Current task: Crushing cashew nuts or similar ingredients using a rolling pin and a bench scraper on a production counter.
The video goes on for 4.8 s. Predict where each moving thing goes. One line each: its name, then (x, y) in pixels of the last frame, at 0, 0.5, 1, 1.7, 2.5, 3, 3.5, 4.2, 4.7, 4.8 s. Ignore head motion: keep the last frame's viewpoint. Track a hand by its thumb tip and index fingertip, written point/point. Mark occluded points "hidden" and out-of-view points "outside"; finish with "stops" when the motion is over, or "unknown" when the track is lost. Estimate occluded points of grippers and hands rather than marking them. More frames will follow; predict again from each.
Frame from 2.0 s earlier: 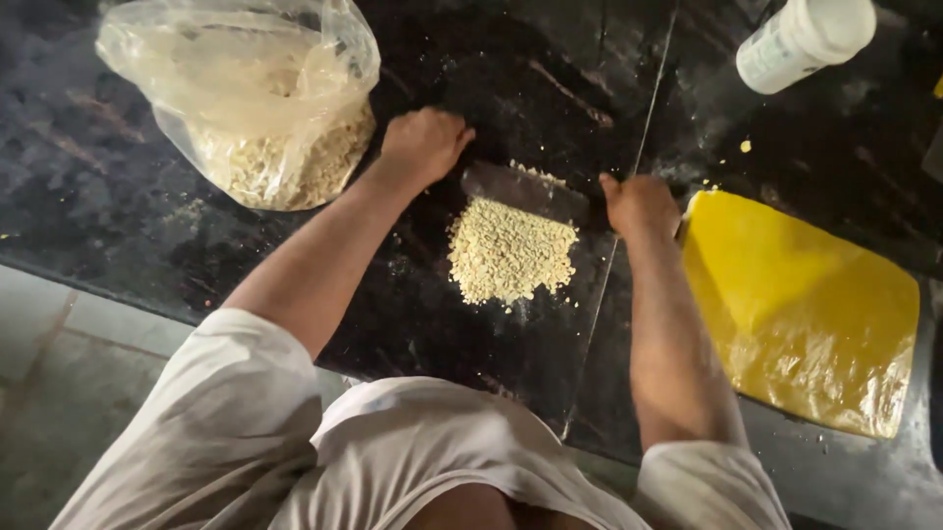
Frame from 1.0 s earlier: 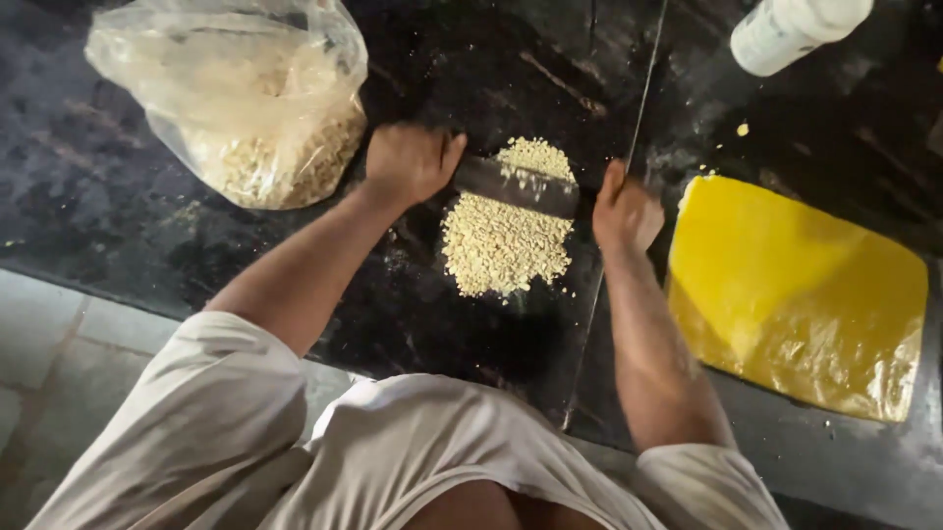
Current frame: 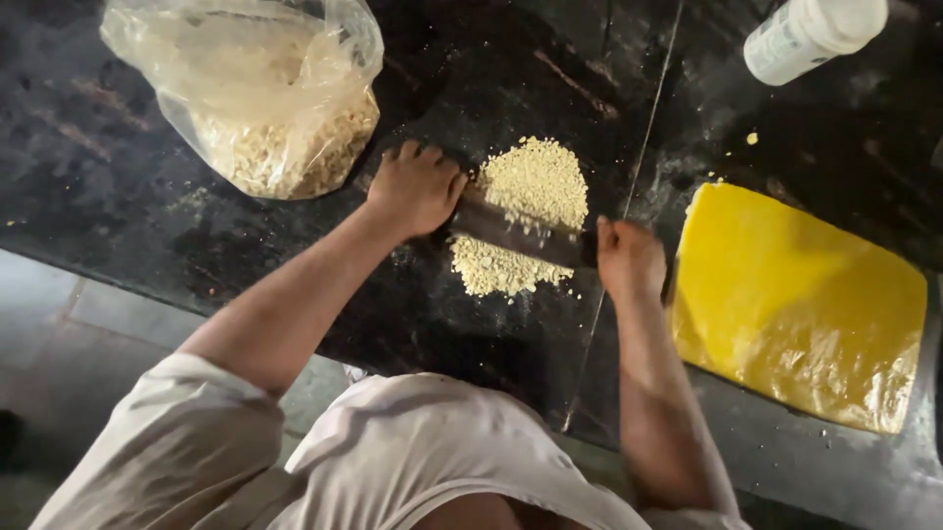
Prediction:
dark rolling pin: (520, 234) (539, 159) (527, 235) (519, 283) (534, 200) (522, 261) (514, 292) (527, 230) (531, 224) (542, 189)
left hand: (461, 180)/(447, 176) (504, 61)/(486, 58) (476, 190)/(447, 200) (459, 249)/(437, 258) (491, 127)/(471, 119) (462, 230)/(451, 225) (454, 259)/(430, 263) (484, 160)/(467, 148) (481, 177)/(449, 193) (493, 130)/(454, 151)
right hand: (601, 220)/(612, 242) (627, 122)/(636, 143) (618, 227)/(618, 235) (597, 286)/(604, 298) (610, 180)/(618, 193) (604, 262)/(604, 265) (589, 291)/(594, 298) (609, 212)/(612, 221) (616, 226)/(622, 241) (626, 187)/(634, 206)

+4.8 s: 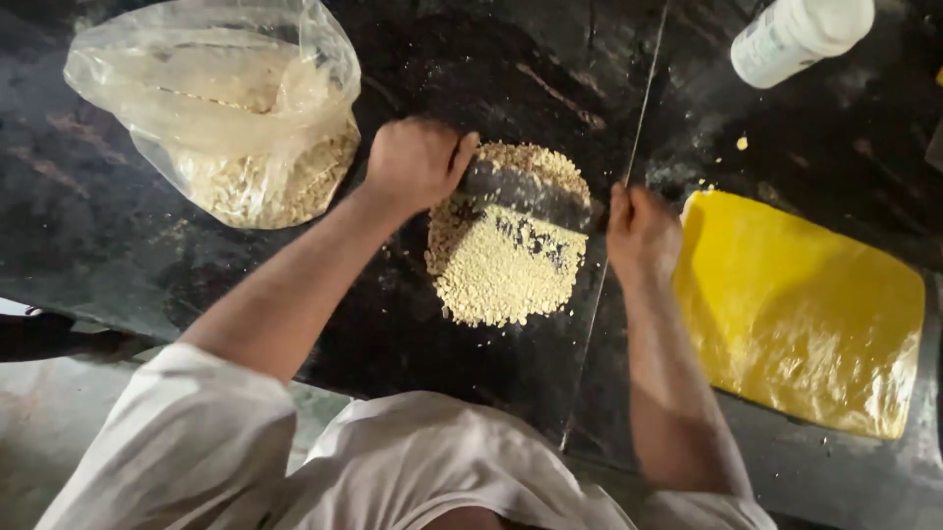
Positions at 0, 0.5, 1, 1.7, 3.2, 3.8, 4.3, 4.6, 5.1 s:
dark rolling pin: (528, 196) (531, 163) (523, 206) (521, 235) (582, 161) (670, 185) (693, 63) (727, 25) outside
left hand: (474, 138)/(436, 161) (483, 90)/(468, 84) (465, 171)/(449, 167) (439, 167)/(386, 122) (612, 155)/(598, 121) (447, 279)/(431, 233) (443, 281)/(418, 222) (448, 267)/(423, 208) (459, 256)/(433, 198)
right hand: (614, 191)/(623, 210) (601, 137)/(613, 155) (602, 201)/(606, 202) (590, 309)/(603, 280) (593, 275)/(554, 299) (635, 257)/(632, 265) (672, 120)/(671, 138) (682, 117)/(679, 120) outside

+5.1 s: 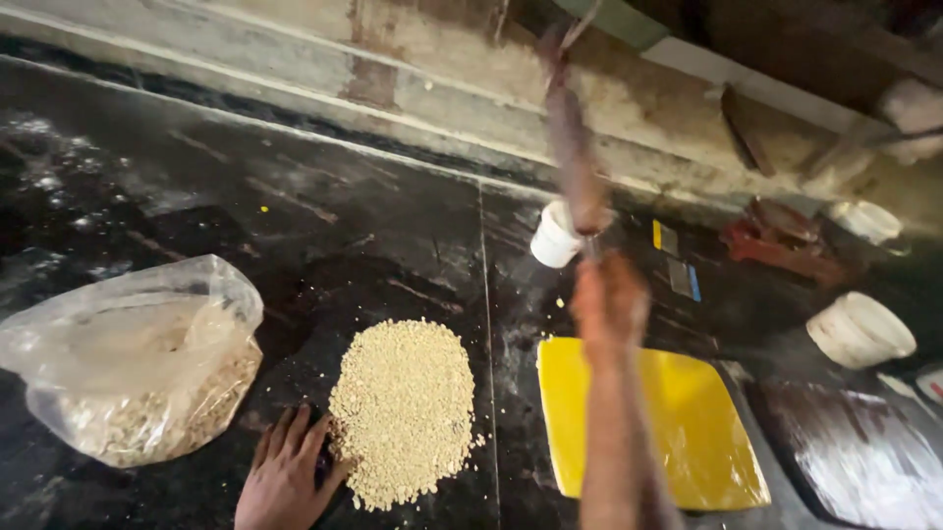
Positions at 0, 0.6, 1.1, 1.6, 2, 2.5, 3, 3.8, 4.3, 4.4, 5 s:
pile of crushed cashews: (402, 412) (402, 412) (419, 415) (417, 435) (408, 429) (401, 451) (418, 477) (421, 421) (422, 472) (423, 463) (410, 410)
left hand: (348, 458)/(320, 410) (353, 447)/(323, 401) (391, 426)/(347, 385) (369, 451)/(341, 409) (386, 375)/(353, 344) (414, 348)/(401, 325) (376, 465)/(369, 438) (400, 362)/(405, 355) (404, 359)/(400, 349) (397, 388)/(395, 381) (373, 479)/(350, 429)
right hand: (587, 260)/(587, 280) (543, 72)/(554, 48) (470, 384)/(488, 353) (470, 498)/(494, 446) (434, 422)/(454, 379) (418, 356)/(413, 337) (459, 435)/(448, 412) (463, 362)/(444, 354) (441, 425)/(433, 394) (459, 450)/(461, 419) (410, 450)/(439, 386)

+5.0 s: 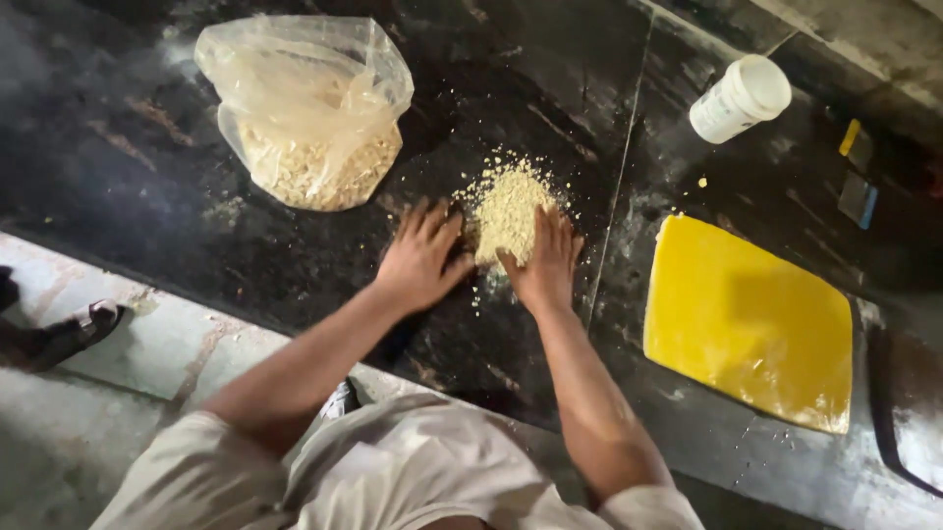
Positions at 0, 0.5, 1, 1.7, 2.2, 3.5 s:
pile of crushed cashews: (513, 213) (536, 225) (548, 196) (546, 214) (564, 218) (570, 238)
left hand: (470, 260)/(456, 215) (520, 229)/(491, 183) (532, 182)/(537, 170) (511, 285)/(515, 223) (512, 284)/(506, 236) (518, 291)/(521, 250)
right hand: (500, 251)/(542, 201) (535, 264)/(584, 247) (564, 198)/(568, 191) (598, 186)/(601, 174) (537, 264)/(568, 219) (569, 271)/(612, 252)

